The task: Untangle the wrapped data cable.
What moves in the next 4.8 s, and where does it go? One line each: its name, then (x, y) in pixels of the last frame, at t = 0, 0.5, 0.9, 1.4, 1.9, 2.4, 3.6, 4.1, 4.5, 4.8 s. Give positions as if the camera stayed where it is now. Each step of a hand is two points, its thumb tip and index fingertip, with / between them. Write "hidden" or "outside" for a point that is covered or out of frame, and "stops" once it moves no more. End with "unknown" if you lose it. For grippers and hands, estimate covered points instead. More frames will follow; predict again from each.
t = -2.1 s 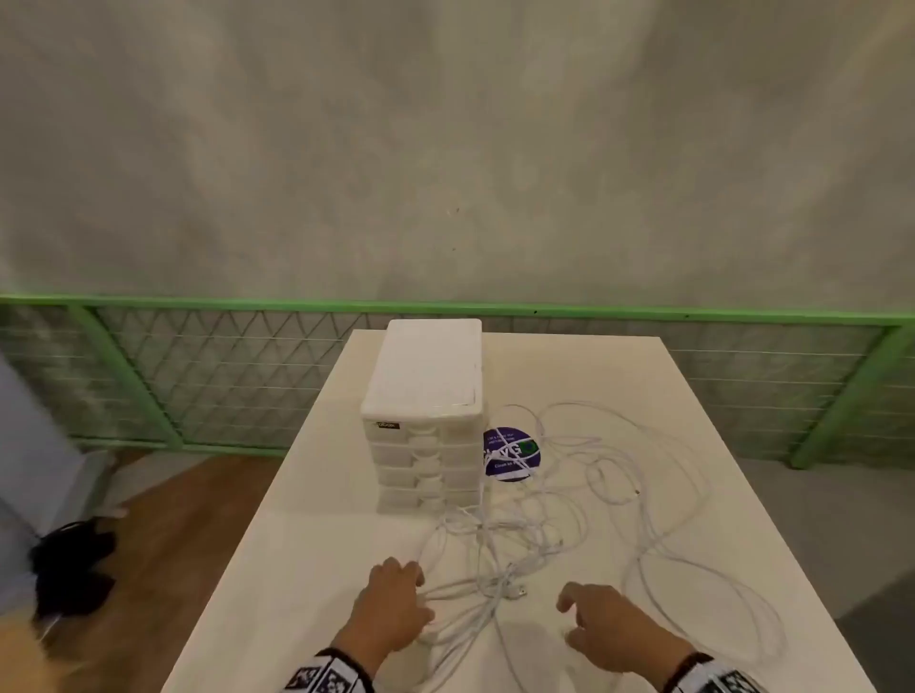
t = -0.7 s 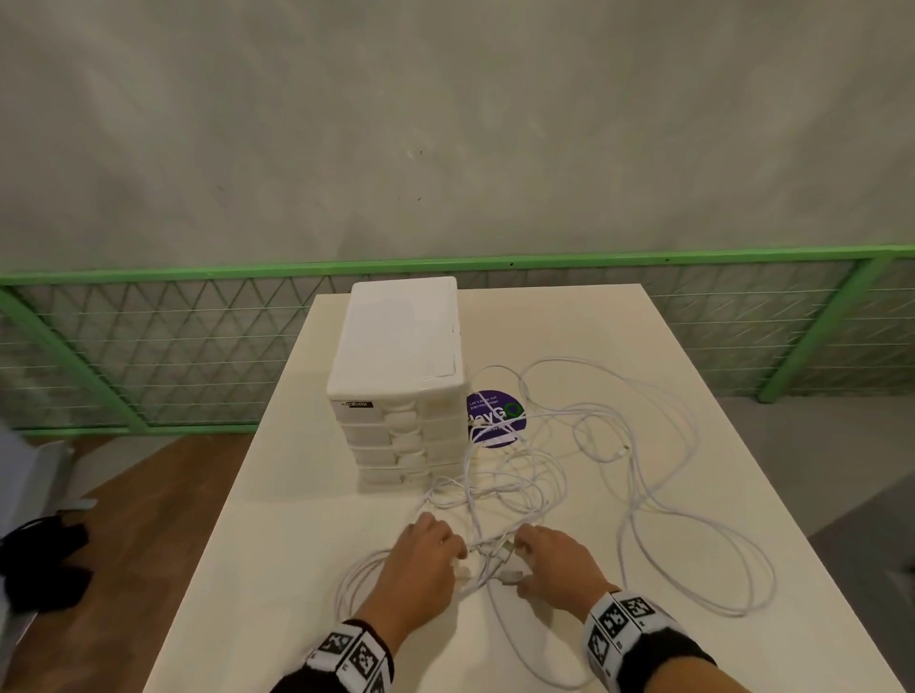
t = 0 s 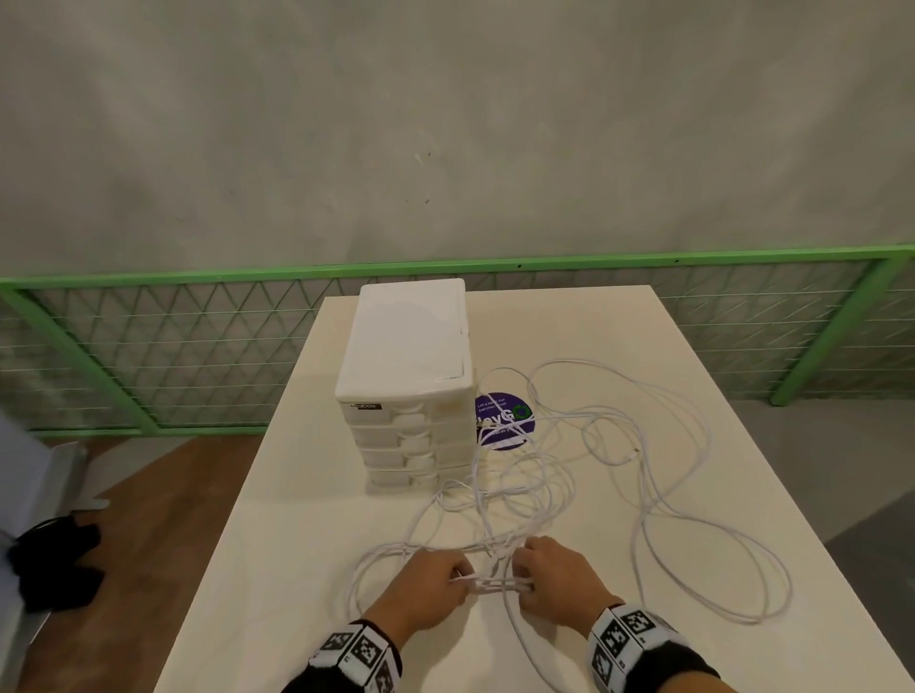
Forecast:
white data cable: (522, 522) (523, 513) (523, 492) (523, 496) (528, 494) (531, 492) (556, 509) (578, 503) (588, 496) (592, 499)
left hand: (469, 578)/(476, 589) (479, 557)/(472, 571) (467, 515)/(467, 532) (461, 510)/(465, 526) (486, 550)/(491, 538) (448, 503)/(456, 489) (515, 512)/(485, 493) (561, 500)/(551, 510) (562, 516)/(568, 510) (559, 527)/(584, 518)
right hand: (522, 582)/(520, 569) (503, 579)/(502, 542) (510, 555)/(503, 526) (530, 569)/(526, 533) (520, 499)/(521, 523) (584, 463)/(583, 450) (592, 452)/(578, 459) (578, 488)/(588, 480) (609, 466)/(609, 461) (567, 459)/(587, 456)

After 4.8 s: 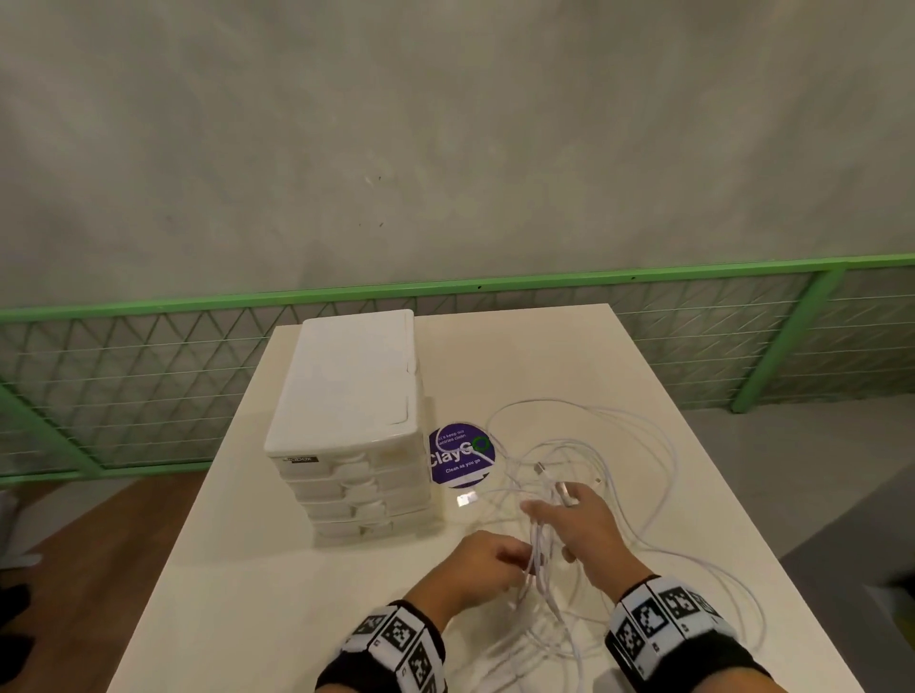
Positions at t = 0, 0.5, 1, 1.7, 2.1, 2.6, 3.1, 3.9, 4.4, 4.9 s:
white data cable: (550, 543) (556, 535) (583, 508) (579, 483) (549, 473) (554, 463) (541, 458) (554, 438) (559, 444) (611, 443)
left hand: (517, 577)/(543, 565) (501, 452)/(515, 463) (461, 352)/(482, 369) (530, 182)/(547, 203) (557, 183)/(564, 201) (491, 444)/(529, 411) (435, 348)/(444, 362) (495, 299)/(527, 280) (599, 214)/(603, 218) (531, 246)/(483, 254)
right hand: (522, 502)/(545, 495) (550, 514)/(545, 491) (627, 422)/(638, 433) (679, 156)/(623, 207) (549, 234)/(558, 269) (742, 155)/(722, 180) (754, 161)/(731, 183) (660, 283)/(661, 292) (604, 197)/(551, 231) (626, 297)/(650, 291)

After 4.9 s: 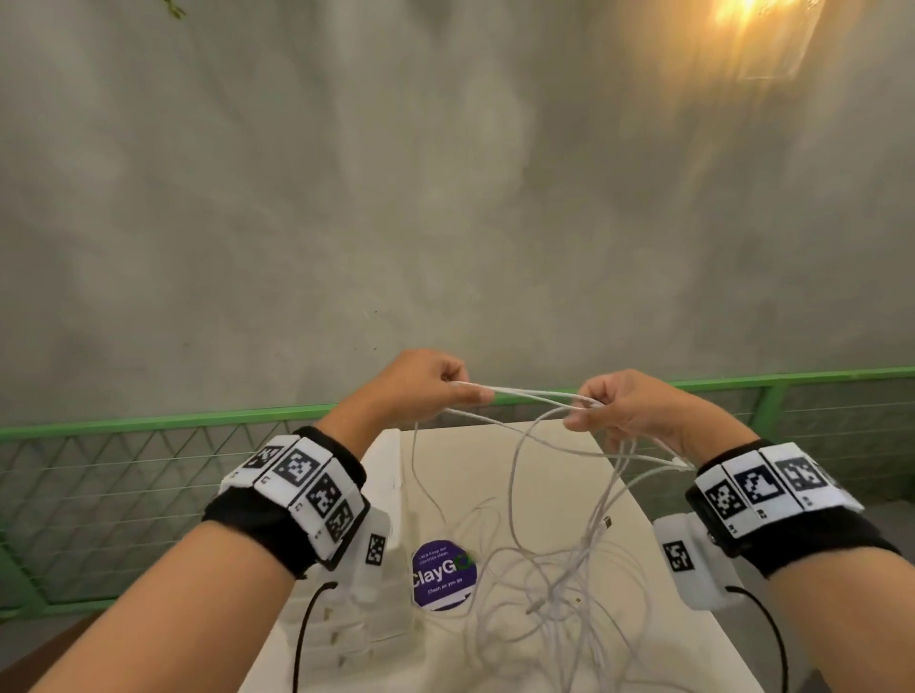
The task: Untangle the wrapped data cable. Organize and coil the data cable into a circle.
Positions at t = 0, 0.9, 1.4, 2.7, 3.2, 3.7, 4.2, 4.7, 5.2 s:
white data cable: (560, 550) (593, 565) (587, 566) (565, 590) (561, 578) (545, 590) (535, 582) (532, 578) (552, 580)
left hand: (490, 388)/(454, 396) (479, 340)/(452, 350) (520, 391)/(518, 370) (455, 406)/(448, 440) (429, 415)/(434, 434) (450, 421)/(452, 411) (469, 420)/(471, 399) (461, 401)/(458, 389) (280, 401)/(278, 391)
right hand: (565, 426)/(581, 422) (606, 483)/(603, 489) (616, 410)/(588, 379) (579, 397)/(588, 414) (515, 401)/(513, 425) (490, 430)/(481, 431) (485, 408)/(478, 434) (478, 415)/(468, 447) (563, 432)/(568, 458)

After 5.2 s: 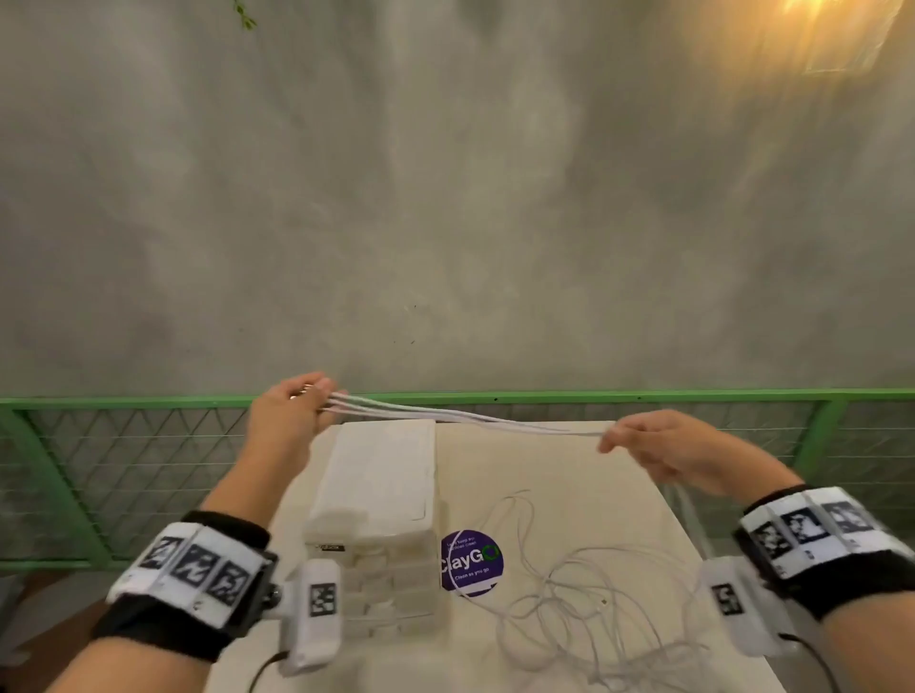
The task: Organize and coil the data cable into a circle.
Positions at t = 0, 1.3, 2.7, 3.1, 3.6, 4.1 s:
white data cable: (579, 572) (562, 528) (485, 500) (503, 556) (502, 548) (419, 521)
left hand: (328, 383)/(326, 375) (312, 402)/(301, 438) (376, 455)/(379, 488) (479, 438)/(495, 470) (408, 438)/(408, 474) (319, 417)/(324, 453)
right hand: (596, 429)/(600, 455) (672, 408)/(686, 415) (645, 386)/(687, 410) (488, 474)/(514, 481) (577, 461)/(588, 458) (677, 485)/(711, 502)

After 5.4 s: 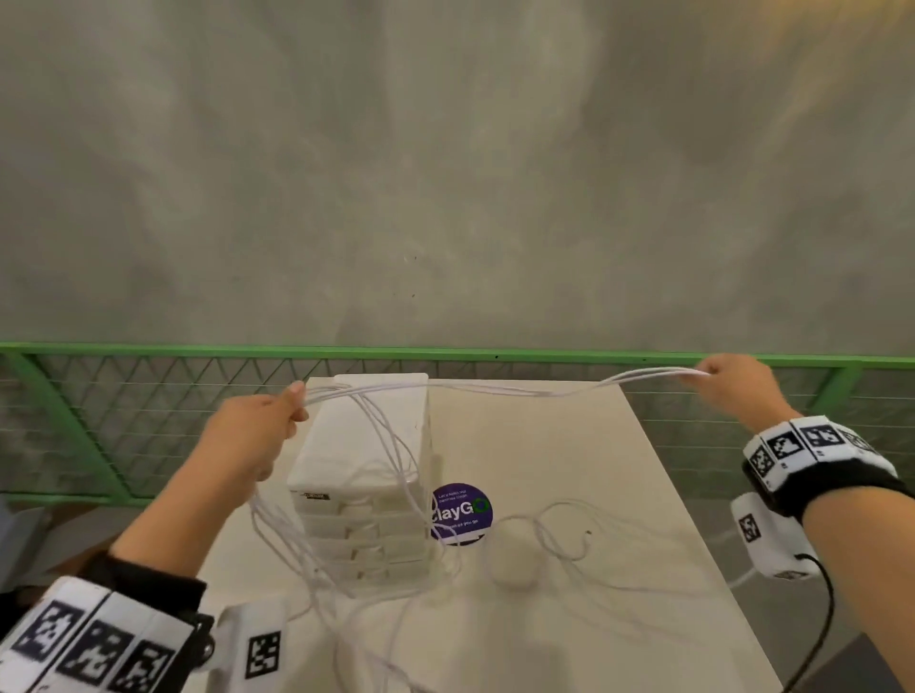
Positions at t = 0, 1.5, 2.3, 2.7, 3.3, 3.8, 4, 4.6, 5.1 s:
white data cable: (400, 479) (418, 483) (488, 538) (493, 549) (503, 553) (501, 557) (500, 558) (455, 546) (450, 543)
left hand: (303, 380)/(311, 422) (388, 393)/(390, 422) (461, 366)/(468, 405) (415, 434)/(420, 470) (421, 420)/(422, 447) (389, 416)/(399, 441) (380, 407)/(398, 422) (420, 405)/(457, 438) (376, 387)/(396, 418)
right hand: (669, 370)/(703, 398) (654, 376)/(656, 389) (482, 349)/(502, 369) (585, 299)/(593, 319) (507, 358)/(508, 353) (518, 364)/(517, 377) (518, 364)/(510, 381) (423, 439)/(413, 420) (382, 459)/(388, 445)

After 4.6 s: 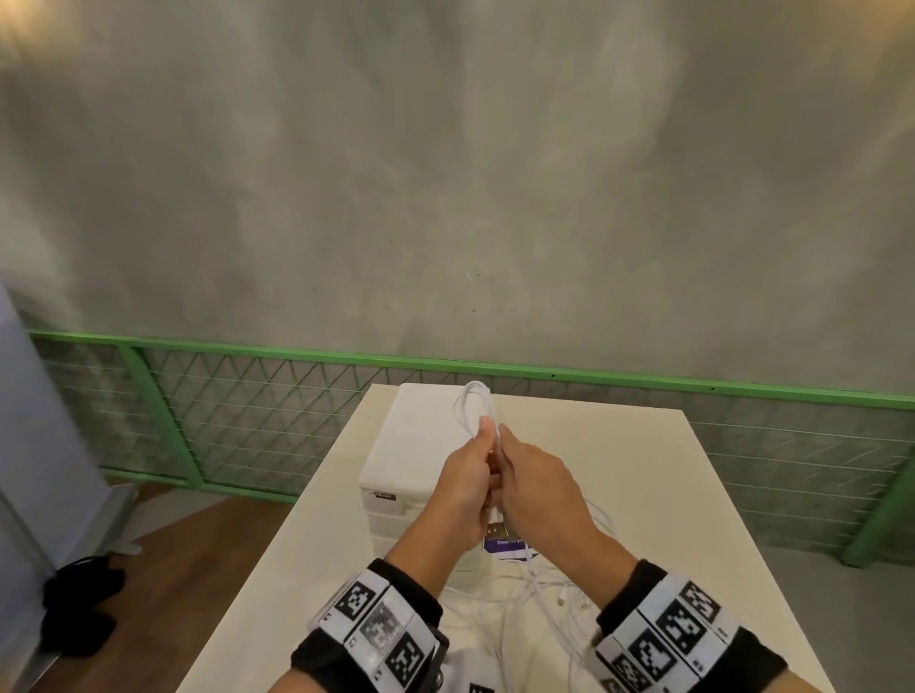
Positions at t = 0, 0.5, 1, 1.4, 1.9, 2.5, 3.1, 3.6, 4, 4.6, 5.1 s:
white data cable: (522, 557) (518, 553) (513, 540) (507, 538) (529, 529) (538, 538) (552, 555) (547, 551) (537, 538) (498, 546) (532, 563)
left hand: (492, 417)/(527, 451) (451, 397)/(470, 428) (421, 379)/(438, 410) (379, 365)/(391, 396) (549, 434)/(534, 451) (534, 458)/(543, 485) (526, 458)/(524, 469) (545, 456)/(543, 488) (488, 424)/(499, 446) (470, 427)/(495, 456) (439, 425)/(448, 436)
right hand: (494, 450)/(483, 431) (457, 465)/(459, 453) (461, 471)/(464, 445) (537, 505)/(530, 505) (488, 423)/(497, 426) (497, 417)/(549, 441) (506, 411)/(529, 424) (498, 417)/(549, 433) (551, 410)/(540, 432) (475, 472)/(473, 424) (518, 491)/(503, 463)

